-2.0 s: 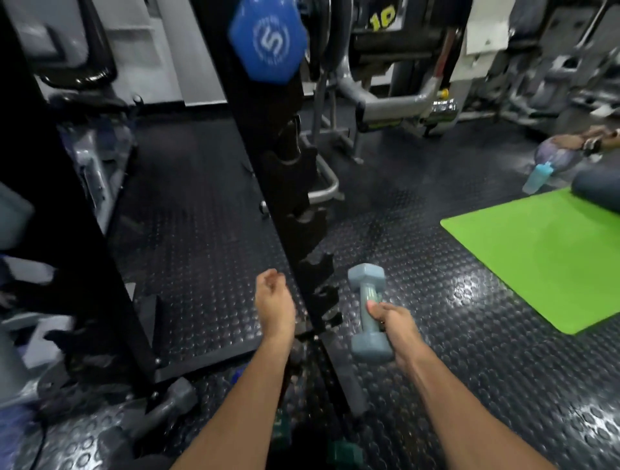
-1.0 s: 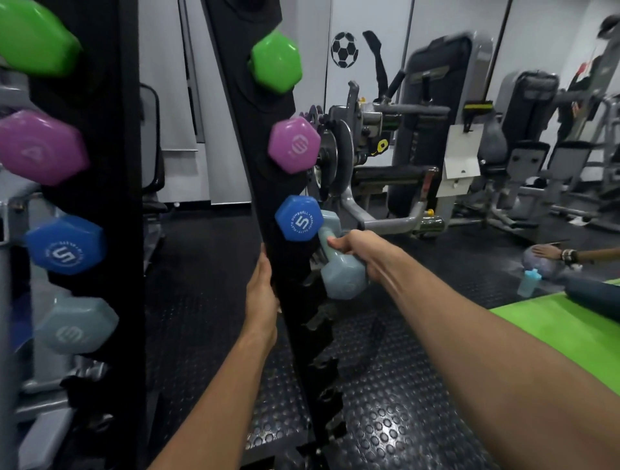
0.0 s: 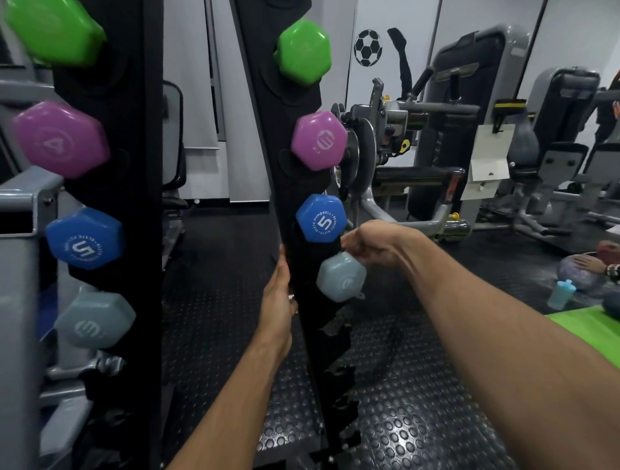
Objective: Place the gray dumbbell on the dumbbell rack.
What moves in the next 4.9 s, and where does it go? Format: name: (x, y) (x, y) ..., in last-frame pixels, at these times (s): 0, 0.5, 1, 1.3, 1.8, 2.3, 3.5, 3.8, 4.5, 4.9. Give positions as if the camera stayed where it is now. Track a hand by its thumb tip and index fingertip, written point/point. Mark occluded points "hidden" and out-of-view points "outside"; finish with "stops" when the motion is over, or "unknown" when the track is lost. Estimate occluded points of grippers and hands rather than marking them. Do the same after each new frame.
light blue-gray dumbbell: (341, 271) (329, 285) stops
gray dumbbell: hidden outside outside outside outside outside outside outside (370, 373) (383, 324)
left hand: (284, 260)/(288, 243) (288, 267)/(286, 252) (280, 358)/(279, 351) (258, 422)/(256, 424) (252, 436)/(255, 436) outside outside outside (352, 396)/(347, 402) (312, 332)/(314, 333)
right hand: (348, 248)/(339, 250) (344, 248)/(337, 253) (375, 370)/(374, 367) outside outside outside outside (344, 463)/(357, 455) (370, 368)/(367, 370) (378, 313)/(374, 319)

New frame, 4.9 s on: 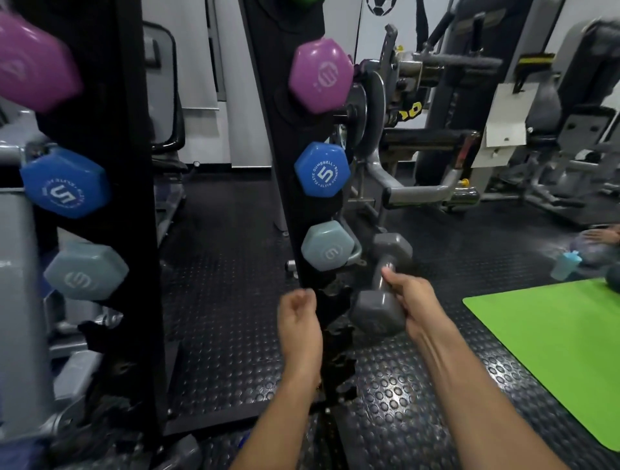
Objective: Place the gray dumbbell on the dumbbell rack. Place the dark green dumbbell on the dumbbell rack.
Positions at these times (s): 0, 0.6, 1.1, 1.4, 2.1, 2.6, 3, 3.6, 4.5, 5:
gray dumbbell: (384, 284) (351, 267) (335, 291) stops
gray dumbbell: (180, 455) (180, 455) (180, 455) (180, 455) outside outside outside outside outside (50, 303)
left hand: (310, 291)/(313, 292) (289, 261)/(297, 250) (284, 263)/(296, 255) (273, 310)/(274, 304) (163, 462)/(159, 454) outside outside (121, 469)/outside (6, 367)/(37, 377) (67, 282)/(64, 291)
right hand: (379, 274)/(374, 281) (349, 256)/(352, 258) (345, 268)/(340, 271) (373, 298)/(377, 295) outside (172, 456)/(188, 444) (172, 459)/(184, 455) (139, 445)/(154, 416) (117, 305)/(151, 269) (124, 299)/(136, 269)

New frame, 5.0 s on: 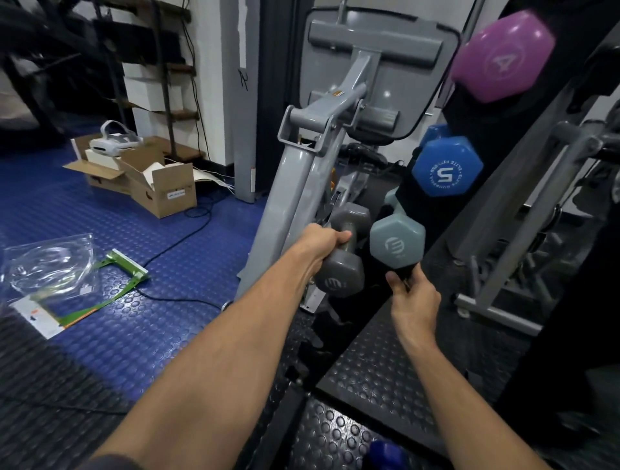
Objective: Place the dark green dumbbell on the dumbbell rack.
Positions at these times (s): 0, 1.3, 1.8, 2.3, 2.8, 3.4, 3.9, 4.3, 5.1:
gray dumbbell: (345, 249) (362, 288) stops
left hand: (353, 237)/(341, 242) (320, 283)/(332, 289) (367, 410)/(368, 425) outside outside outside (454, 451)/(436, 458) (535, 432)/(515, 461) (559, 360)/(560, 354)
right hand: (392, 272)/(406, 250) (404, 292)/(419, 271) (422, 437)/(416, 436) outside outside outside outside outside outside

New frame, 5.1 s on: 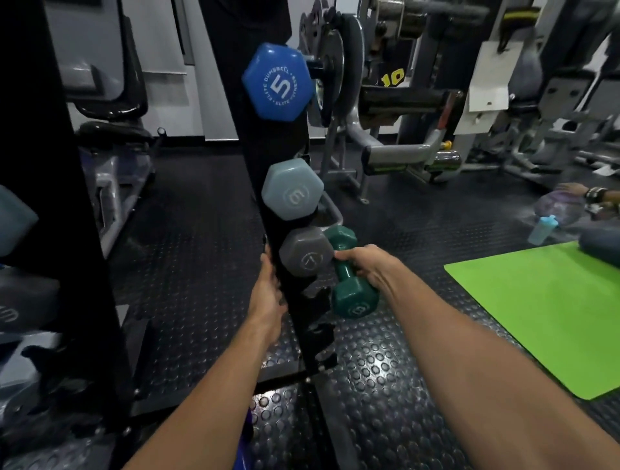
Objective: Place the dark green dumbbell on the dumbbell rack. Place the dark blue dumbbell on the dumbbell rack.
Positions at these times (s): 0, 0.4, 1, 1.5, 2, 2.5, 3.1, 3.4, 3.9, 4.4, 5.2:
dark green dumbbell: (346, 272) (324, 286) (316, 299) stops
dark green dumbbell: outside outside outside outside outside outside (113, 440) outside outside (19, 334) (48, 356)
left hand: (267, 254)/(279, 247) (264, 261)/(273, 251) (263, 313)/(271, 312) outside outside outside/(284, 468) (137, 415)/(157, 423) (8, 430)/(17, 429) outside (8, 307)/(2, 316) (20, 420)/(51, 414)
right hand: (329, 259)/(340, 264) (326, 248)/(322, 251) (347, 300)/(339, 298) (326, 412)/(324, 421) (311, 407)/(307, 411) (269, 387)/(267, 390) (165, 346)/(174, 342) (89, 320)/(114, 296) (94, 309)/(97, 293) (90, 312)/(92, 293) (158, 347)/(168, 333)

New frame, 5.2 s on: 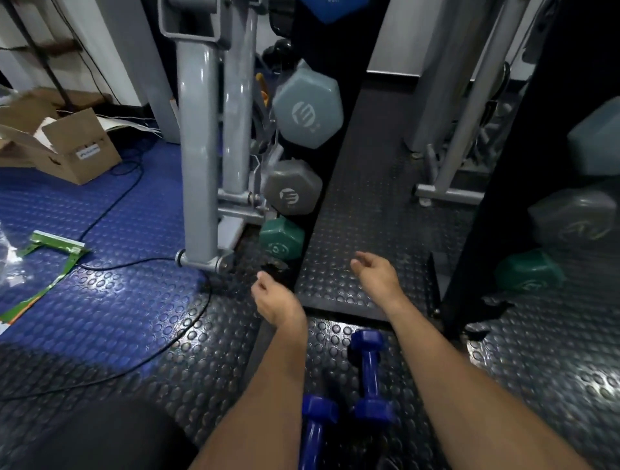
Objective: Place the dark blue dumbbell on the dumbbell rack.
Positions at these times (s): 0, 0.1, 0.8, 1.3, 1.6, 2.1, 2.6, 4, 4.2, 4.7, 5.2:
dark blue dumbbell: (370, 375) (370, 375) (371, 378) (388, 379) (455, 393) (547, 366) (526, 292) (493, 307) stops
dark blue dumbbell: (314, 436) (314, 436) (314, 436) (314, 436) (314, 436) (314, 436) (314, 436) (314, 436) (314, 436) (316, 461) (303, 398)
left hand: (260, 277)/(270, 281) (286, 293)/(298, 298) (356, 318)/(362, 328) (366, 317)/(368, 318) (420, 294)/(423, 294) (477, 281)/(470, 268) (475, 282)/(476, 269) (366, 332)/(369, 337) (316, 361)/(306, 367) (328, 440)/(313, 450) (306, 394)/(308, 393)
right hand: (352, 261)/(356, 252) (366, 287)/(365, 280) (364, 363)/(368, 366) (385, 365)/(386, 370) (450, 379)/(452, 387) (541, 350)/(542, 358) (527, 281)/(531, 285) (404, 366)/(406, 374) (351, 361)/(353, 371) (314, 356)/(312, 361) (320, 280)/(316, 282)

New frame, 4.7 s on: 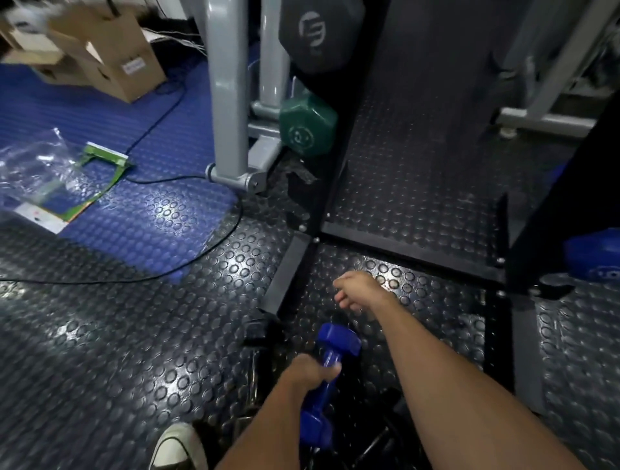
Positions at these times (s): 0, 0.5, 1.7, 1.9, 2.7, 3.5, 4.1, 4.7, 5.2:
dark blue dumbbell: (326, 385) (320, 320) (297, 163) (303, 183) stops
black dumbbell: (256, 373) (256, 373) (256, 373) (256, 373) (256, 373) (256, 357) (239, 279) (269, 199) (282, 190)
left hand: (344, 368)/(327, 375) (324, 318)/(327, 319) (280, 129)/(286, 125) (273, 117)/(282, 122) (243, 305)/(237, 324) (276, 367)/(263, 366) (247, 262)/(248, 271) (278, 189)/(275, 194) (295, 182)/(290, 189)
right hand: (338, 283)/(336, 289) (354, 197)/(350, 202) (347, 156)/(338, 161) (348, 154)/(338, 160) (266, 295)/(266, 305) (260, 349)/(263, 319) (279, 244)/(284, 237) (349, 170)/(321, 180) (343, 177)/(327, 195)

